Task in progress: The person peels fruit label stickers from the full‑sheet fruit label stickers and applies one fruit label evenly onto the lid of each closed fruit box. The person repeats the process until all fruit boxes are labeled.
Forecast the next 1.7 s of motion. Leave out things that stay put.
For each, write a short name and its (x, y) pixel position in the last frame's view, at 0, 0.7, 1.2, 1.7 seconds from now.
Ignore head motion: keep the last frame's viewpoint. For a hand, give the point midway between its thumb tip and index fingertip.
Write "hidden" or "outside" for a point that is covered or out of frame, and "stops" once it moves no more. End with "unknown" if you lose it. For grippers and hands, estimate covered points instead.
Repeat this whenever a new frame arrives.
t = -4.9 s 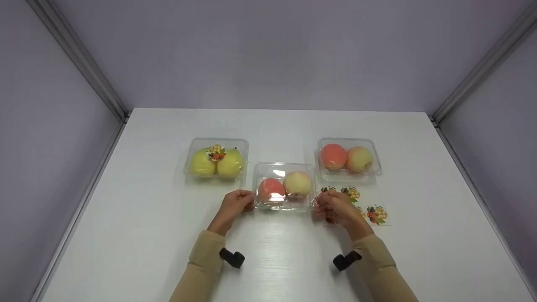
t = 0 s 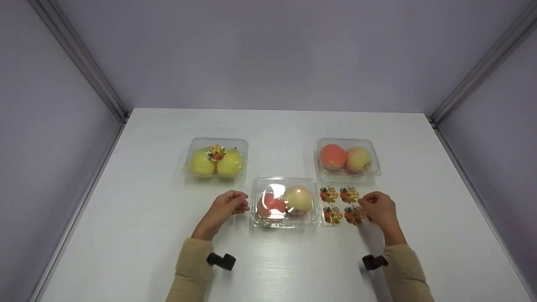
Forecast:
right hand: (361, 199) (377, 205) (377, 213) (374, 216)

